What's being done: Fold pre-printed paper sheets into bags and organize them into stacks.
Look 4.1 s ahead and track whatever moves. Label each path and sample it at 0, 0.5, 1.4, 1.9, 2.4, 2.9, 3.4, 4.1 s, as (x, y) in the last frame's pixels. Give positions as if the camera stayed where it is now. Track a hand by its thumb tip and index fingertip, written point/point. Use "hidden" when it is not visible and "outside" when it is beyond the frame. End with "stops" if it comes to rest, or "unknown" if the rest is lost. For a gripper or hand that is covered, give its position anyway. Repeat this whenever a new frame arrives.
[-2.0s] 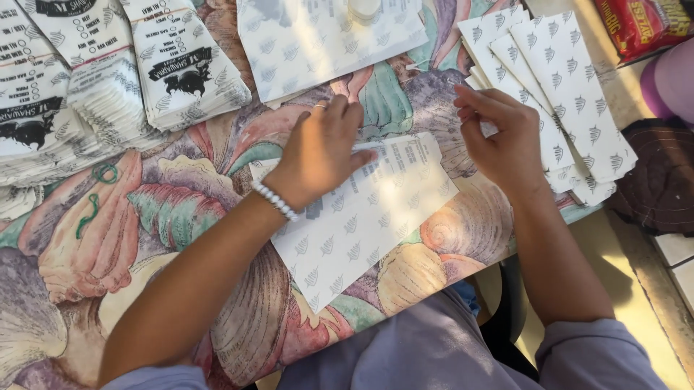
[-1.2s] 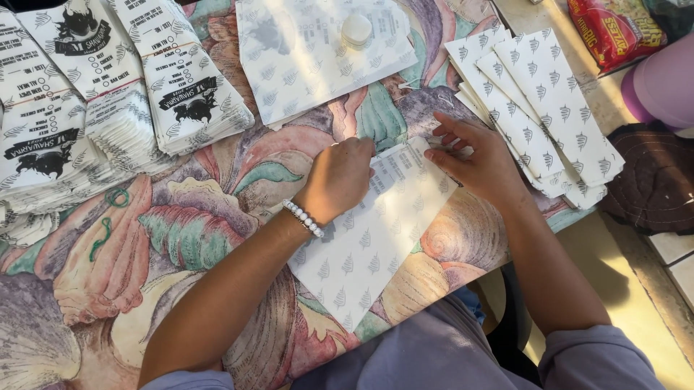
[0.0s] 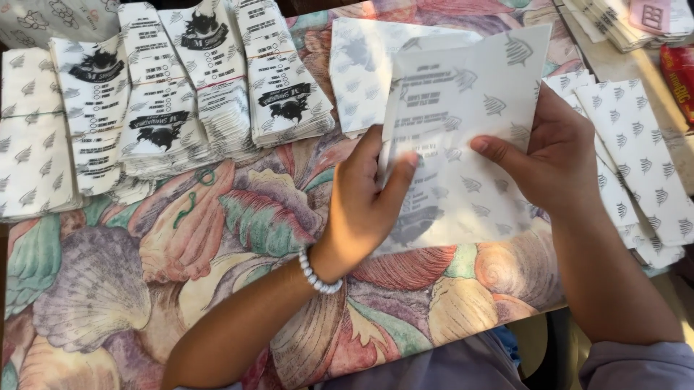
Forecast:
printed paper sheet with leaf pattern: (458, 141) (463, 239) (438, 220) (450, 200) (462, 217) (448, 218) stops
left hand: (412, 159)/(405, 146) (387, 205)/(376, 168) (359, 204)/(367, 188) (367, 205)/(377, 197) (378, 261)/(387, 255) (381, 270)/(388, 260) (368, 270)/(386, 258) (356, 265)/(377, 256)
right hand: (476, 144)/(492, 92) (435, 211)/(395, 191) (431, 179)/(417, 134) (408, 277)/(408, 262) (426, 281)/(416, 268) (429, 260)/(422, 254) (450, 253)/(440, 249) (478, 250)/(462, 245)

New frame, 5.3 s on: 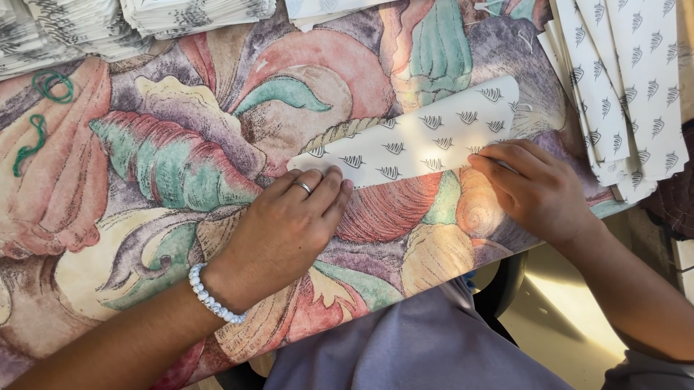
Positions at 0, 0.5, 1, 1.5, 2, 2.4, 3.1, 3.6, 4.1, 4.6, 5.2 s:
printed paper sheet with leaf pattern: (412, 141) (414, 142) (414, 142) (411, 143) (413, 146) (413, 149) (419, 149) (398, 130) (391, 134) (379, 142) (389, 130)
left hand: (326, 210)/(345, 186) (324, 207)/(348, 186) (332, 214)/(361, 189) (303, 213)/(355, 192) (312, 207)/(341, 200) (321, 209)/(339, 201) (322, 215)/(368, 187) (322, 197)/(372, 186) (331, 197)/(368, 180) (324, 210)/(368, 175) (325, 211)/(391, 181)
right hand: (485, 160)/(475, 162) (485, 161)/(476, 163) (438, 178)/(419, 176) (462, 167)/(447, 167) (478, 159)/(461, 170) (450, 159)/(432, 142) (517, 97)/(486, 90) (472, 167)/(461, 171) (473, 169)/(469, 170) (392, 158)/(385, 129) (449, 165)/(439, 148)

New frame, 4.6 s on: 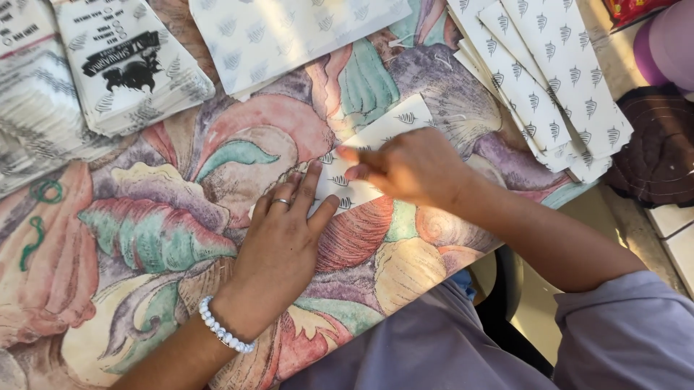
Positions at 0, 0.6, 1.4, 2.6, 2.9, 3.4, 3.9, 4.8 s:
printed paper sheet with leaf pattern: (352, 165) (358, 153) (354, 165) (543, 29) (553, 64) stops
printed paper sheet with leaf pattern: (293, 30) (293, 30) (293, 30) (293, 30) outside outside outside outside
left hand: (303, 235)/(337, 196) (304, 236)/(357, 197) (302, 242)/(356, 199) (419, 61)/(403, 37) (292, 74)/(275, 33) (275, 55)/(256, 43) (260, 65)/(271, 72) (262, 79)/(272, 82)
right hand: (352, 176)/(346, 153) (408, 172)/(390, 159) (372, 158)/(365, 132) (560, 23)/outside (418, 24)/outside (302, 1)/outside (288, 45)/(274, 30) (294, 18)/outside

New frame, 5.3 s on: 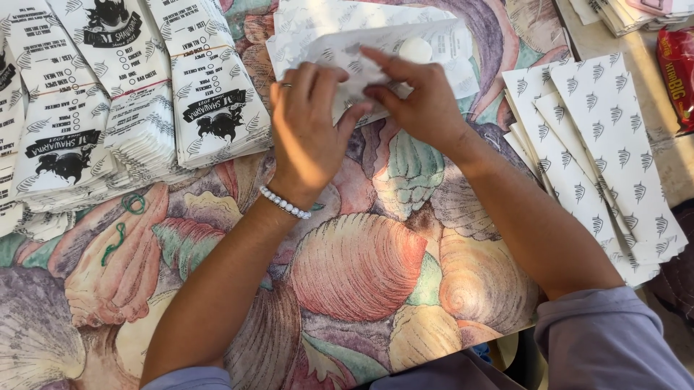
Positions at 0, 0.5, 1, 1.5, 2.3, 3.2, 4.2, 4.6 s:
printed paper sheet with leaf pattern: (374, 65) (365, 89) (329, 118) (300, 187) (315, 163) (320, 184) (341, 192) (339, 186)
small round white jar: (415, 52) (413, 64) (414, 46) (431, 39) stops
left hand: (366, 103)/(343, 82) (314, 68)/(281, 59) (288, 163)/(278, 137) (234, 187)/(224, 158) (264, 195)/(245, 185) (237, 182)/(231, 168) (242, 190)/(245, 193) (237, 189)/(241, 201)
right hand: (370, 92)/(366, 50) (397, 88)/(402, 68) (405, 67)/(403, 51) (493, 161)/(418, 64) (396, 226)/(448, 124) (421, 175)/(464, 86) (428, 162)/(464, 95) (431, 157)/(460, 97)

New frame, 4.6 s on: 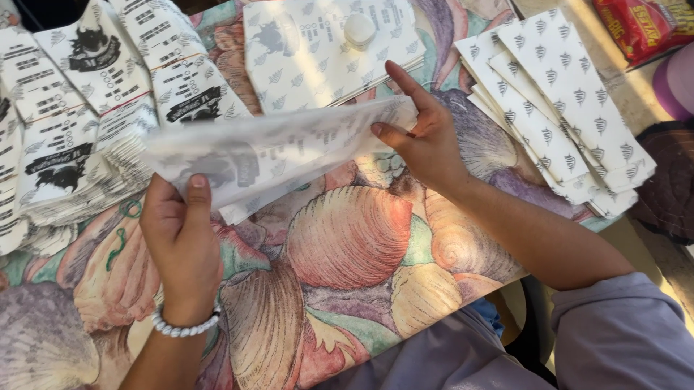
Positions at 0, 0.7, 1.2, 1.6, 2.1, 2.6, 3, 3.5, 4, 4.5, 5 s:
printed paper sheet with leaf pattern: (276, 152) (282, 151) (285, 140) (286, 135) (289, 138) (283, 121) (298, 112) (291, 114) (272, 134) (316, 233) (343, 231)
left hand: (197, 176)/(202, 186) (201, 172)/(202, 173) (216, 166)/(220, 149) (209, 164)/(207, 151) (213, 159)/(202, 135) (198, 155)/(204, 169) (199, 154)/(211, 153) (205, 159)/(204, 147) (210, 171)/(212, 163) (223, 253)/(208, 220) (262, 192)/(268, 189)
right hand: (374, 128)/(387, 69) (376, 125)/(395, 61) (379, 116)/(402, 46) (372, 122)/(403, 51) (372, 131)/(389, 66) (370, 128)/(386, 68) (375, 128)/(375, 87) (377, 105)/(405, 45) (290, 78)/(287, 70) (320, 172)/(317, 174) (308, 178)/(311, 172)

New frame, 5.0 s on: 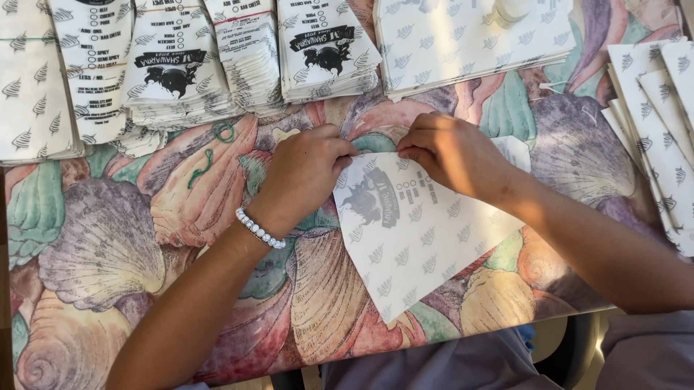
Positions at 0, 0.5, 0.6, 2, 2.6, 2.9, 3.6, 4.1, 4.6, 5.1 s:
left hand: (350, 159)/(355, 157) (338, 163)/(350, 167) (337, 169)/(350, 169) (365, 201)/(375, 163) (366, 201)/(371, 160) (364, 201)/(374, 161) (363, 198)/(371, 157) (359, 192)/(380, 154) (362, 192)/(385, 155) (369, 195)/(401, 155)
right hand: (401, 157)/(405, 153) (424, 161)/(412, 159) (424, 164)/(408, 160) (418, 170)/(396, 167) (423, 171)/(406, 165) (472, 155)/(457, 161) (500, 150)/(464, 146) (512, 151)/(463, 147) (502, 161)/(453, 155) (498, 151)/(440, 152)

